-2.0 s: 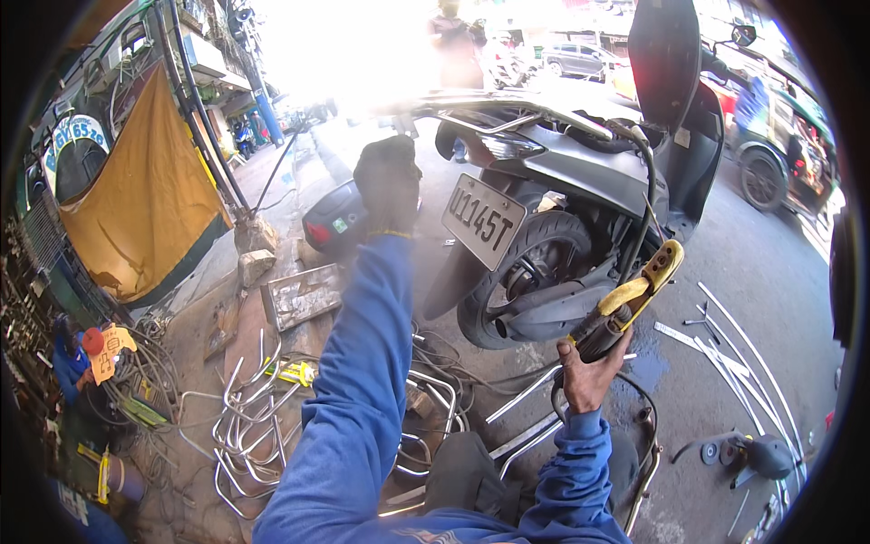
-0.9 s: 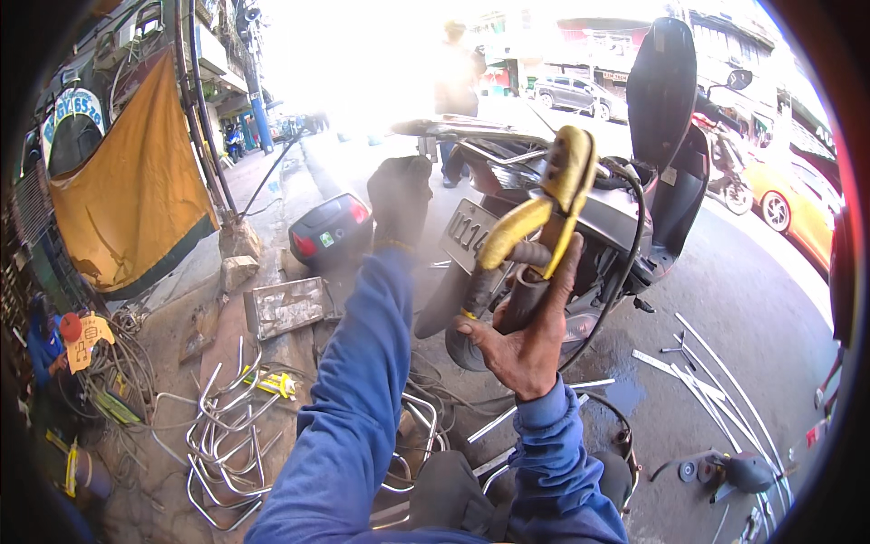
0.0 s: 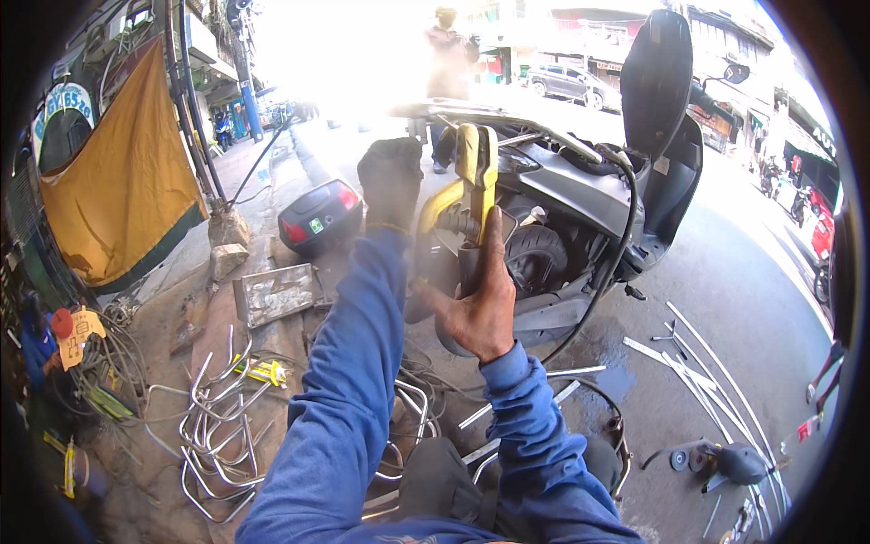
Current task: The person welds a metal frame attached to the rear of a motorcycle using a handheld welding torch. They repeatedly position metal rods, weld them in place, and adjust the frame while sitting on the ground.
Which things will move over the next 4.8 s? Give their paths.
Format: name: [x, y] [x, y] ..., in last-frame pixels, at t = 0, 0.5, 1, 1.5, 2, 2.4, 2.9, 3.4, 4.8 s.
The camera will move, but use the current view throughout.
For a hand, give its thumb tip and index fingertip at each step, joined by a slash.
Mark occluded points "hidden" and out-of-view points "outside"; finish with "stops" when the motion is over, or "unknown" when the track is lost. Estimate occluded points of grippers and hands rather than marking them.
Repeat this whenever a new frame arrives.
right hand: [413, 290]/[499, 211] [420, 282]/[496, 204] [418, 284]/[500, 203] [429, 280]/[513, 202] [431, 284]/[510, 205] [430, 281]/[505, 203] [431, 280]/[505, 201] [426, 272]/[500, 191] [427, 271]/[504, 190]

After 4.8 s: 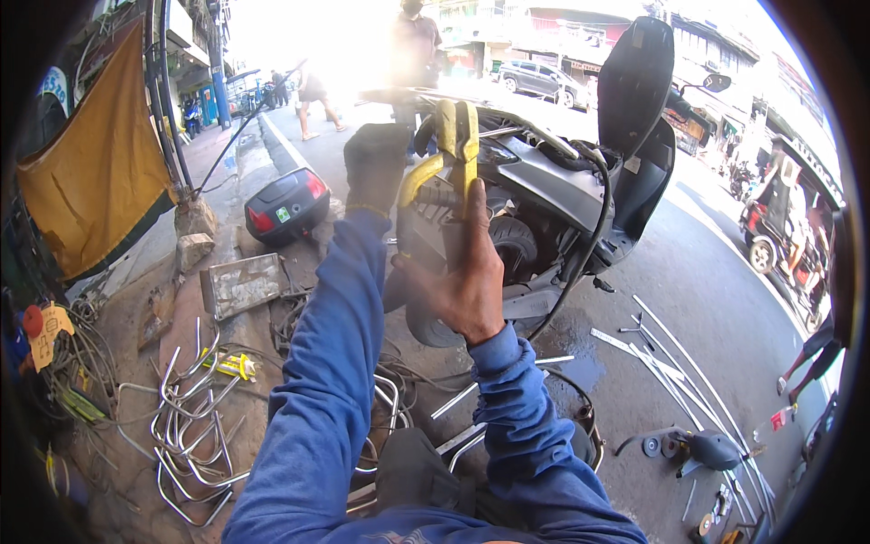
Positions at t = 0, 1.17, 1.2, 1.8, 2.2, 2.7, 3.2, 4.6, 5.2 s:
yellow welding electrode holder: [449, 182] [529, 217] [536, 219] [606, 308] [556, 323] [608, 316] [752, 211] [536, 63] [477, 306]
short metal piece: [404, 117] [400, 140] [403, 140] hidden hidden hidden hidden hidden [427, 143]
left hand: [406, 136]/[400, 134] [393, 146]/[396, 146] [396, 145]/[399, 145] [382, 155]/[382, 139] [387, 293]/[389, 287] outside [397, 181]/[387, 229] [315, 135]/[311, 144] [416, 154]/[421, 152]
right hand: [408, 258]/[488, 180] [461, 289]/[552, 230] [468, 290]/[558, 233] [577, 339]/[602, 307] [508, 362]/[558, 332] [557, 364]/[625, 324] [745, 184]/[754, 230] [418, 20]/[573, 120] [384, 294]/[496, 335]

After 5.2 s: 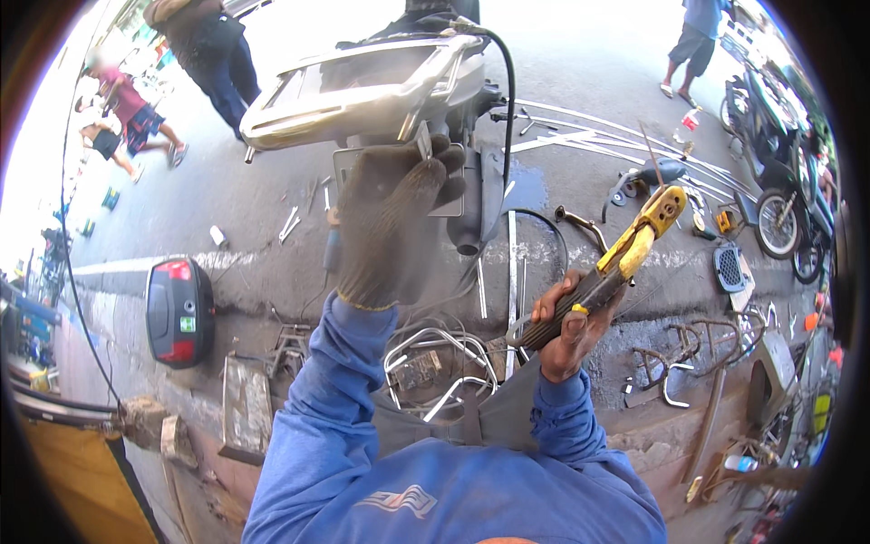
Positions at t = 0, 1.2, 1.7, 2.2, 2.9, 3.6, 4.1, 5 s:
yellow welding electrode holder: [618, 261] [605, 389] [591, 382] [594, 381] [609, 370] [593, 348] [593, 342] [607, 349]
short metal piece: [424, 140] [435, 110] [431, 110] [427, 111] [424, 104] [408, 103] [397, 106] [428, 113]
left hand: [430, 163]/[422, 155] [448, 131]/[448, 137] [442, 132]/[442, 132] [449, 128]/[447, 132] [445, 117]/[432, 135] [428, 119]/[418, 129] [423, 109]/[405, 120] [447, 112]/[450, 122]
right hand: [576, 316]/[613, 259] [519, 435]/[613, 378] [505, 431]/[601, 371] [510, 429]/[603, 372] [533, 419]/[609, 363] [513, 405]/[586, 349] [519, 404]/[591, 340] [543, 403]/[611, 339]

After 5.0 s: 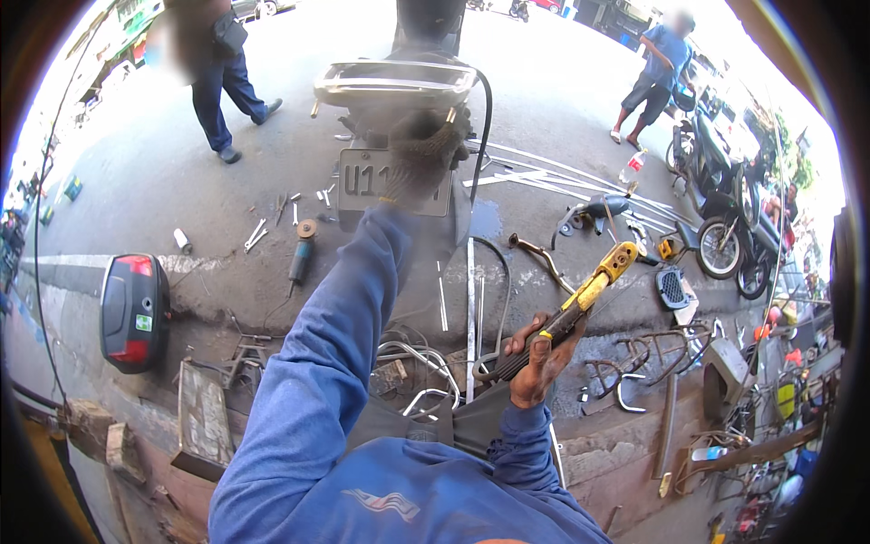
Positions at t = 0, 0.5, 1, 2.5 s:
yellow welding electrode holder: [582, 299] [580, 283] [571, 276] [470, 193]
left hand: [466, 117]/[464, 126] [469, 124]/[460, 135] [448, 126]/[443, 138] [462, 150]/[458, 142]
right hand: [540, 341]/[581, 301] [522, 335]/[580, 290] [511, 331]/[567, 283] [406, 261]/[494, 206]

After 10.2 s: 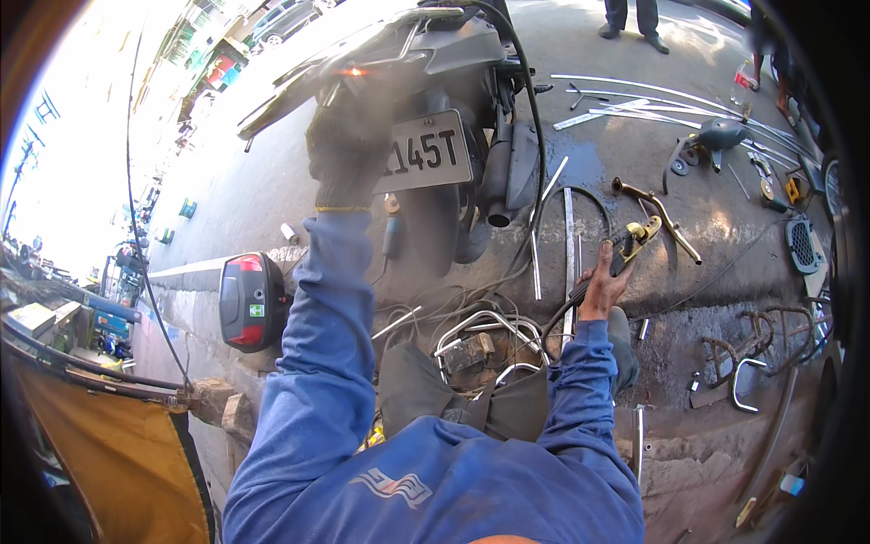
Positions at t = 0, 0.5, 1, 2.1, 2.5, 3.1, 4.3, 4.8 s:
yellow welding electrode holder: [627, 249] [624, 239] [653, 284] [666, 329] [654, 325] [560, 303] [602, 221] [607, 243]
left hand: [385, 84]/[370, 93] [393, 75]/[384, 89] [420, 102]/[402, 95] [397, 58]/[378, 71] [406, 93]/[408, 97] [497, 342]/[503, 338] [593, 284]/[600, 276] [599, 256]/[602, 246]
right hand: [604, 245]/[631, 248] [596, 240]/[622, 240] [631, 292]/[650, 285] [645, 326]/[679, 323] [631, 323]/[664, 318] [520, 326]/[543, 326] [556, 304]/[572, 296] [563, 318]/[570, 306]

